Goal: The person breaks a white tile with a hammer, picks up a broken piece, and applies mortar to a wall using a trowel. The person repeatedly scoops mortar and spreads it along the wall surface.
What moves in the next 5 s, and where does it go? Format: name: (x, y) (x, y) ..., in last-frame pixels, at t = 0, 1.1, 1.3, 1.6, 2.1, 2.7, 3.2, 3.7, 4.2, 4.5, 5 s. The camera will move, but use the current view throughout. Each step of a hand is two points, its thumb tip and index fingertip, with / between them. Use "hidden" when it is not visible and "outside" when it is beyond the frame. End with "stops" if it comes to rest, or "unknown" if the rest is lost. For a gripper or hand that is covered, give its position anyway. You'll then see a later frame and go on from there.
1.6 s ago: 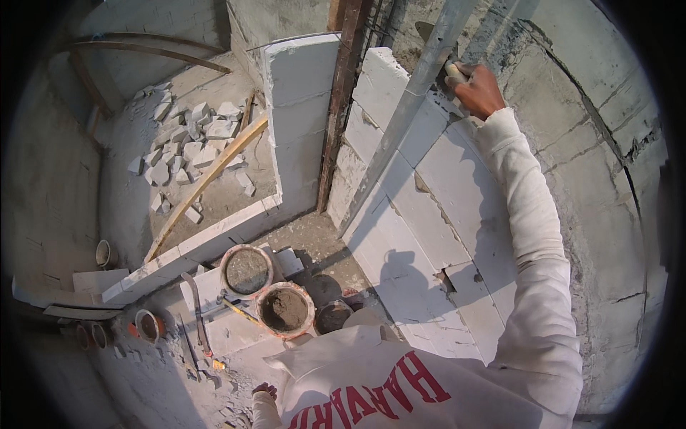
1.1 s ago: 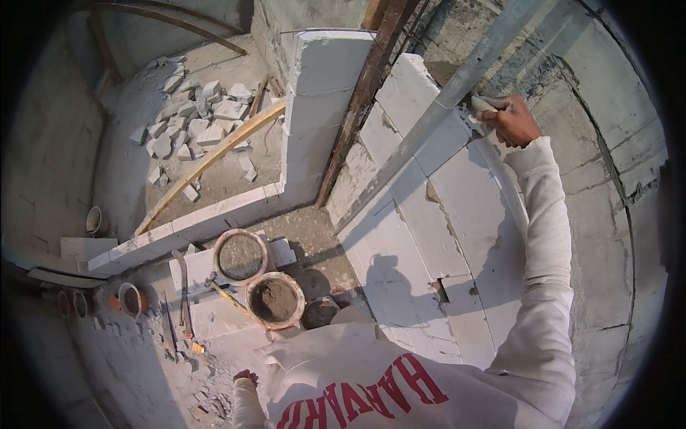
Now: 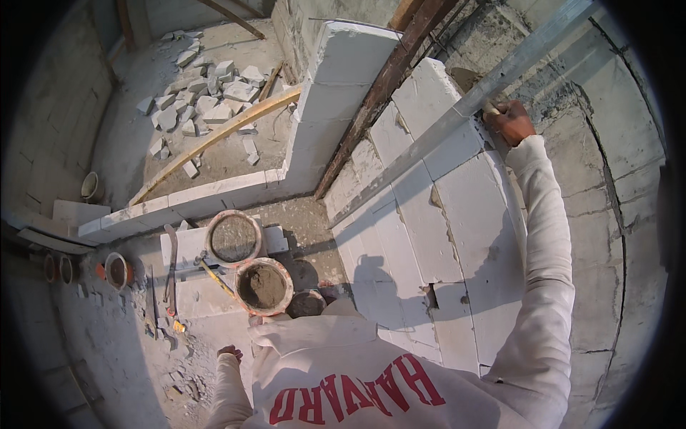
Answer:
steel trowel with pale handle: (478, 94) (333, 259) (288, 288) (305, 291) (290, 278) (281, 294) (305, 290) (541, 154) (506, 118) (478, 96) (482, 105)
left hand: (231, 344)/(233, 345) (239, 307)/(232, 311) (241, 301)/(236, 304) (241, 298)/(238, 303) (260, 293)/(259, 300) (252, 297)/(252, 303) (241, 330)/(241, 332) (223, 305)/(227, 304) (219, 359)/(220, 358) (223, 356)/(225, 356) (236, 356)/(237, 356)
right hand: (491, 117)/(494, 114) (349, 280)/(348, 278) (298, 296)/(307, 296) (317, 294)/(327, 295) (296, 271)/(295, 263) (289, 301)/(294, 297) (324, 298)/(334, 307) (545, 190)/(538, 188) (512, 142)/(513, 129) (492, 122)/(496, 112) (492, 116)/(496, 109)

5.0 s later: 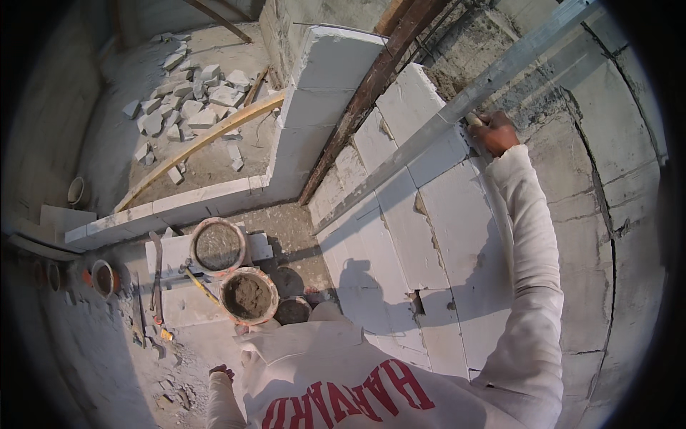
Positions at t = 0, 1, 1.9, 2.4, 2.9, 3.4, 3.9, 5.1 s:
steel trowel with pale handle: (465, 112) (466, 107) (464, 98) (465, 98) (459, 86) (466, 115) (472, 91) (464, 110)
left hand: (223, 365)/(224, 365) (224, 356)/(225, 355) (226, 364)/(226, 363) (219, 352)/(220, 352) (221, 351)/(220, 350) (224, 362)/(224, 362) (217, 349)/(220, 350) (221, 350)/(222, 349)
right hand: (476, 123)/(480, 115) (477, 122)/(482, 116) (478, 122)/(485, 119) (478, 104)/(481, 112) (477, 99)/(478, 99) (489, 129)/(484, 120) (488, 111)/(487, 111) (483, 128)/(482, 116)

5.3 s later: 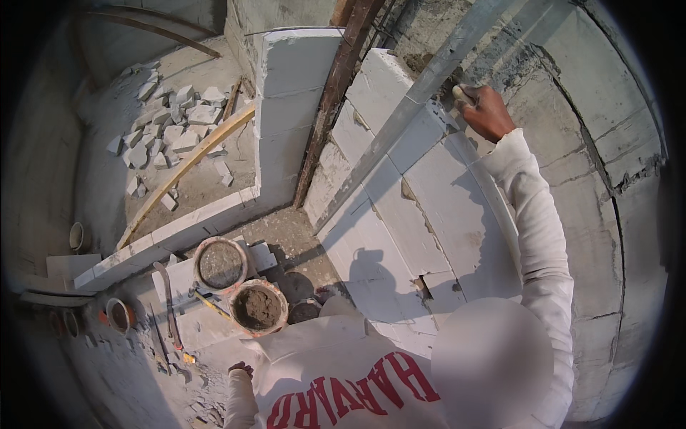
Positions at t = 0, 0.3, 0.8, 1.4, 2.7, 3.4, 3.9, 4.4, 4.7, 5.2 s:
steel trowel with pale handle: (451, 86) (469, 96) (283, 306) (263, 293) (279, 311) (476, 203) (456, 71) (442, 83) stops
left hand: (242, 361)/(243, 361) (241, 362)/(242, 362) (246, 325)/(243, 331) (252, 317)/(248, 321) (246, 319)/(243, 321) (238, 343)/(239, 343) (218, 361)/(219, 359) (240, 380)/(242, 379) (237, 374)/(239, 374) (244, 379)/(246, 378)
right hand: (464, 102)/(466, 93) (490, 128)/(490, 115) (308, 315)/(304, 306) (286, 307)/(283, 302) (295, 324)/(294, 321) (500, 239)/(492, 243) (465, 109)/(467, 97) (458, 110)/(455, 95) (454, 102)/(455, 93) (461, 107)/(460, 95)

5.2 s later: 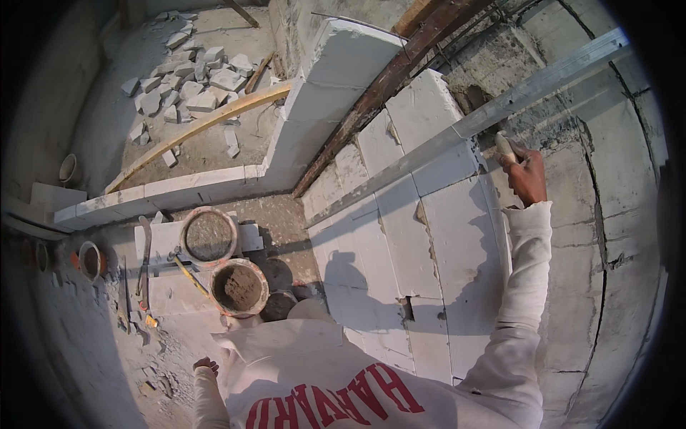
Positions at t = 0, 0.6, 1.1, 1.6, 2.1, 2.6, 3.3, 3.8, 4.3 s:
steel trowel with pale handle: (491, 123) (486, 116) (484, 125) (482, 123) (488, 125) (488, 112) (487, 120) (487, 114) (482, 104)
left hand: (206, 356)/(208, 355) (210, 348)/(212, 348) (206, 342)/(209, 342) (208, 340)/(210, 340) (211, 338)/(213, 339) (207, 334)/(208, 333) stops
right hand: (502, 155)/(503, 142) (497, 142)/(499, 139) (495, 145)/(501, 142) (497, 145)/(499, 141) (494, 143)/(499, 139) (499, 136)/(500, 140) (499, 142)/(498, 141) (499, 128)/(498, 133) (498, 111)/(500, 124)

